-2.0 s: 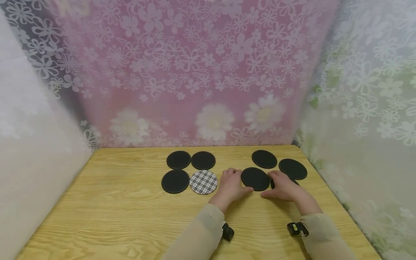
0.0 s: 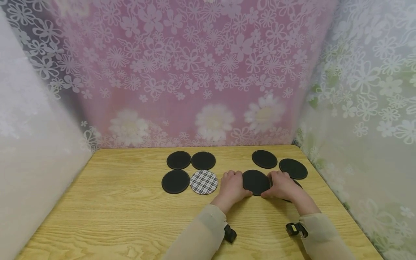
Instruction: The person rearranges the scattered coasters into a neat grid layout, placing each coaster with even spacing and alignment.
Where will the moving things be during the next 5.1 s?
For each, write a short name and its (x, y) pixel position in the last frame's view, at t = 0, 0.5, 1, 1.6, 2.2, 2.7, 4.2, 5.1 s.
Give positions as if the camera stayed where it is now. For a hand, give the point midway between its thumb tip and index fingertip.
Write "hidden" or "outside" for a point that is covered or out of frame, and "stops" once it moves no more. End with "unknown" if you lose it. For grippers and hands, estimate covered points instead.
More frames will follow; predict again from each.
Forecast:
black round coaster: (256, 183) (255, 179) (247, 176) (232, 173) (230, 174) (231, 177) (231, 181) (231, 181)
left hand: (251, 184) (250, 182) (242, 176) (228, 173) (226, 174) (227, 178) (227, 183) (227, 184)
right hand: (269, 186) (268, 182) (259, 178) (244, 175) (243, 176) (243, 179) (246, 184) (246, 184)

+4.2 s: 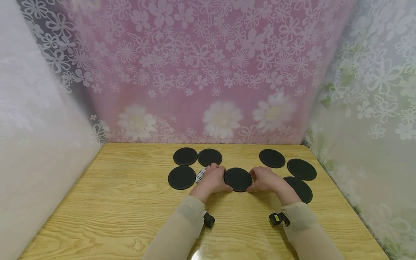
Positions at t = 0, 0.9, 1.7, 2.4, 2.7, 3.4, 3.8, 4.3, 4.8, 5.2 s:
black round coaster: (272, 158) (272, 158) (272, 158) (272, 158) (272, 158) (273, 159) (269, 159) (260, 160) (254, 160) (254, 161)
left hand: (233, 181) (233, 182) (235, 177) (244, 162) (249, 159) (255, 159) (254, 160) (253, 161) (251, 163) (251, 164)
right hand: (253, 183) (253, 183) (252, 180) (272, 162) (279, 160) (281, 162) (279, 163) (270, 163) (266, 164) (267, 164)

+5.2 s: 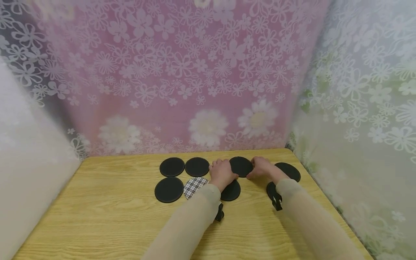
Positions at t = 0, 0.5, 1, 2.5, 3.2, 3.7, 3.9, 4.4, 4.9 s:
black round coaster: (240, 167) (235, 161) (225, 162) (221, 165) stops
left hand: (238, 170) (232, 163) (222, 164) (219, 165) (218, 166) (226, 167) (230, 169) (239, 176) (253, 182)
right hand: (253, 170) (247, 165) (237, 164) (236, 166) (236, 168) (239, 167) (243, 171) (259, 180) (277, 186)

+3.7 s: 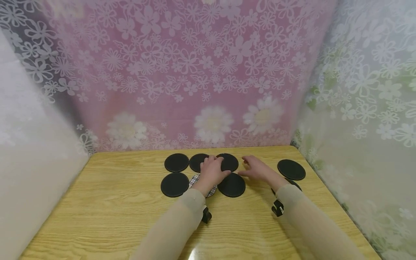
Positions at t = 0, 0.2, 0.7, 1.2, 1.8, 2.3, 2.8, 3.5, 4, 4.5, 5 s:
black round coaster: (287, 190) (287, 190) (287, 190) (287, 190) (287, 190) (287, 190) (286, 191) (285, 193) (284, 192) (278, 188) (263, 181)
left hand: (231, 164) (235, 166) (244, 173) (257, 179) (273, 187) (277, 192) (278, 193) (278, 194) (277, 192) (273, 188) (257, 182)
right hand: (244, 164) (248, 168) (264, 177) (282, 184) (297, 190) (300, 193) (300, 194) (298, 196) (296, 196) (291, 190) (277, 183)

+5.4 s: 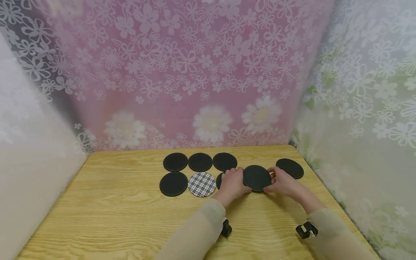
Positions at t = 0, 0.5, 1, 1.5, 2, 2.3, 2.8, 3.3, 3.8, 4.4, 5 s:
left hand: (252, 179) (252, 180) (252, 183) (252, 183) (252, 183) (252, 183) (252, 183) (255, 178) (260, 172) (263, 169) (268, 168)
right hand: (270, 180) (269, 180) (270, 181) (270, 183) (270, 183) (270, 183) (271, 183) (276, 180) (288, 175) (295, 173) (298, 171)

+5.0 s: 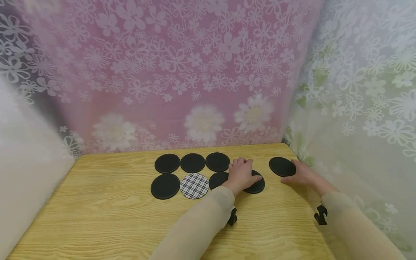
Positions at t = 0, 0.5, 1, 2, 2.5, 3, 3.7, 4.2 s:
black round coaster: (282, 167) (280, 167) (278, 168) (277, 169) (277, 168) (277, 167) (263, 159) (248, 155)
left hand: (261, 168) (263, 169) (263, 170) (272, 174) (271, 172) (272, 171) (258, 161) (243, 157)
right hand: (291, 169) (288, 170) (286, 169) (290, 173) (290, 171) (292, 166) (277, 157) (261, 153)

